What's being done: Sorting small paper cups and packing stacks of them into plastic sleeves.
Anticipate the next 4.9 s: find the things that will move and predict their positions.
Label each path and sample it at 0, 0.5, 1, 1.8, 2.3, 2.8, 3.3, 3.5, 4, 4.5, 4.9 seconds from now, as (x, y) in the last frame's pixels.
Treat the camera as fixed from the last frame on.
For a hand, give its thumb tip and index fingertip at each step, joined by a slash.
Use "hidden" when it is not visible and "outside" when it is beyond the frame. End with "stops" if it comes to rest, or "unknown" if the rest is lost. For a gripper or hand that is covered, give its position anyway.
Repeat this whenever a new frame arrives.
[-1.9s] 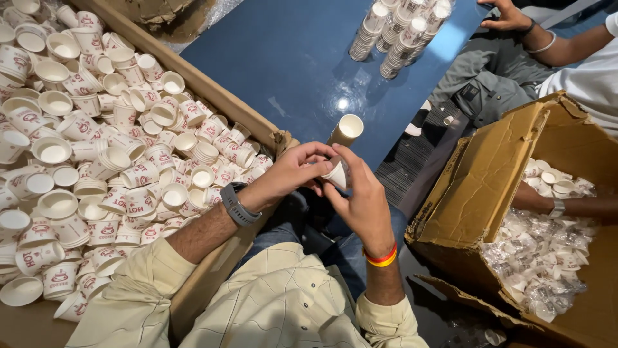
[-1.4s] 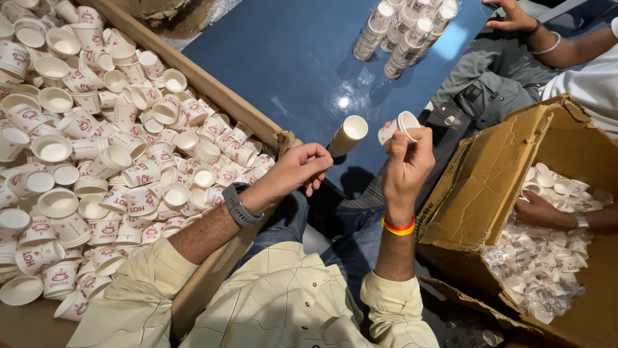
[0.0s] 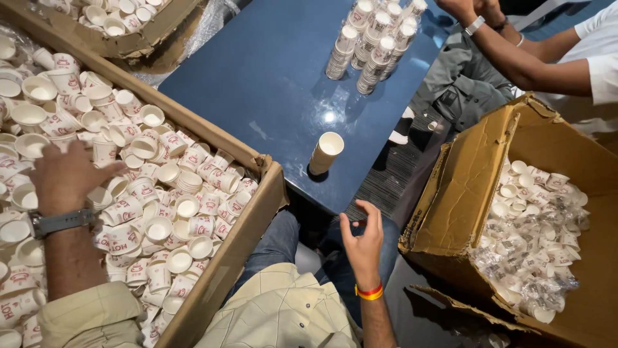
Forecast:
small white paper cup: hidden hidden hidden hidden hidden hidden (313, 206) (356, 180) (366, 139) hidden hidden
small white paper cup: hidden hidden hidden hidden hidden hidden (274, 211) (290, 200) (311, 180) (305, 186) (368, 123)
left hand: (122, 162)/(82, 144) (140, 178)/(94, 162) (145, 177)/(96, 159) (83, 192)/(83, 178) (96, 204)/(88, 186) (72, 163)/(69, 155) (301, 212)/(303, 196) (307, 195)/(307, 176) (294, 180)/(304, 165) (312, 193)/(293, 150) (181, 186)/(152, 170)
right hand: (342, 215)/(357, 202) (329, 227)/(342, 214) (329, 225)/(338, 214) (329, 225)/(336, 216) (328, 225)/(334, 216) (323, 224)/(329, 215) (306, 222)/(322, 188) (347, 186)/(372, 172) (361, 149)/(369, 143) (308, 205)/(305, 179) (355, 129)/(364, 120)

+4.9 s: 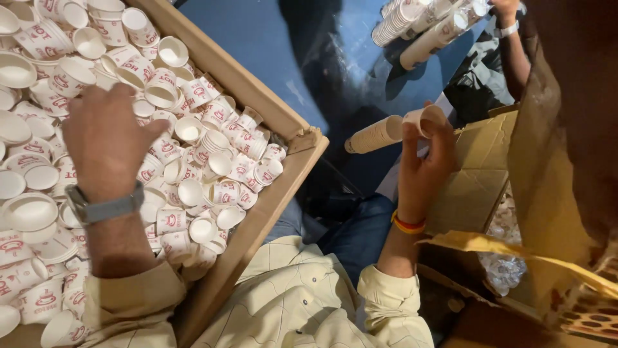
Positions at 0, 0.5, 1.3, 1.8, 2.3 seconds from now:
small white paper cup: hidden hidden (296, 155) (411, 120) hidden
left hand: (177, 132)/(142, 103) (135, 130)/(135, 120) (273, 164)/(276, 151) (176, 136)/(175, 118) (186, 124)/(175, 117)
right hand: (408, 124)/(421, 117) (382, 140)/(409, 134) (298, 179)/(308, 151) (405, 134)/(443, 112) (373, 155)/(402, 136)

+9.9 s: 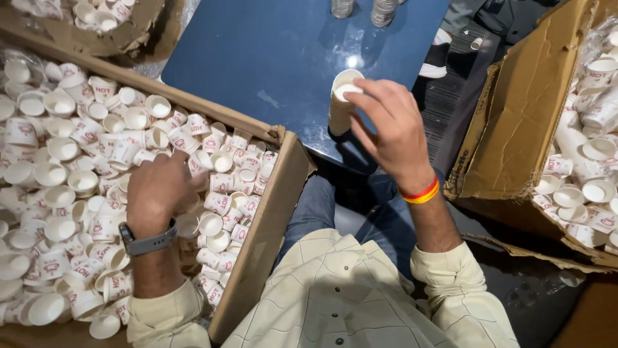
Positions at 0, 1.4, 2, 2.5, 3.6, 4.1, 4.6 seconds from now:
tall stack of paper cups: (342, 102) (380, 17) (363, 89) (372, 87) stops
left hand: (210, 179)/(182, 168) (397, 24)/outside (375, 96)/(363, 63) (372, 107)/(344, 47) (144, 155)/(145, 147) outside unknown
right hand: (350, 115)/(354, 90) (368, 41)/(366, 35) (342, 120)/(363, 88) (531, 188)/(547, 177) (484, 176)/(490, 175) (458, 189)/(465, 185) (416, 193)/(423, 185)

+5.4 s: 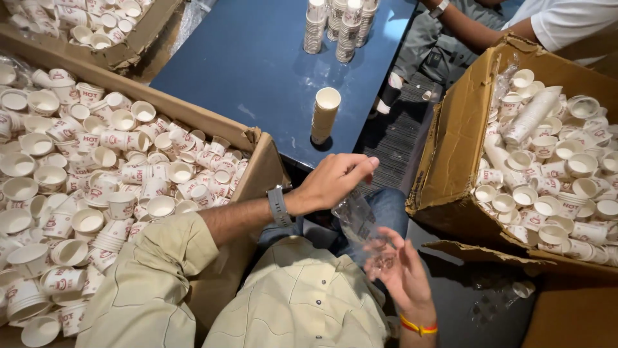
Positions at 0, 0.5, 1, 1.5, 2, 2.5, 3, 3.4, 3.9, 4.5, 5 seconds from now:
tall stack of paper cups: (324, 115) (324, 115) (324, 115) (324, 115) (324, 115) (324, 115) (324, 115) (319, 116) (473, 108) (444, 123) (405, 137)
clear plastic sleeve: (359, 220) (398, 218) (389, 212) (376, 205) (375, 200) (376, 207) (365, 167) (370, 169) (373, 156) (368, 160) (372, 179)
left hand: (374, 165)/(364, 185) (372, 201)/(373, 177) (385, 208)/(389, 206) (378, 201)/(379, 192) (382, 204)/(382, 179) (374, 236)/(389, 193) (379, 187)/(380, 155) (377, 189)/(377, 144) (373, 174)/(371, 130) (377, 183)/(375, 132) (383, 196)/(381, 156)
right hand: (403, 243)/(377, 234) (405, 234)/(420, 217) (395, 227)/(423, 203) (356, 232)/(384, 208) (361, 229)/(378, 210) (394, 210)/(400, 202) (340, 155)/(358, 114) (313, 142)/(324, 120) (410, 135)/(449, 102) (379, 172)/(402, 128) (372, 159)/(397, 126)

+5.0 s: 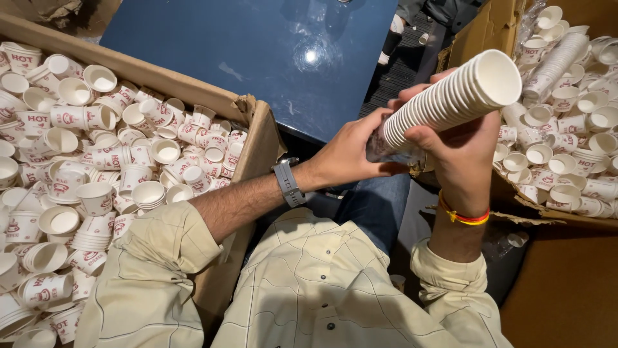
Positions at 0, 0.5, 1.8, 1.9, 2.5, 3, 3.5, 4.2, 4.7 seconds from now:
tall stack of paper cups: (446, 103) (429, 102) (393, 90) (390, 89) (392, 99) (396, 111) (382, 122) (363, 108) (364, 127)
clear plastic sleeve: (391, 150) (377, 145) (350, 181) (350, 183) (352, 188) (345, 191) (338, 184) (352, 181) (362, 195)
left hand: (404, 169)/(401, 122) (403, 158)/(402, 112) (366, 101)/(392, 95) (365, 101)/(389, 93) (395, 147)/(397, 98) (397, 159)/(395, 101) (390, 147)/(386, 88) (371, 96)/(355, 37) (378, 98)/(367, 55)
right hand: (401, 132)/(431, 87) (392, 127)/(420, 85) (380, 148)/(396, 128) (369, 154)/(388, 129) (393, 144)/(431, 107) (403, 114)/(447, 67) (388, 125)/(419, 84) (373, 159)/(355, 138) (345, 172)/(348, 156)

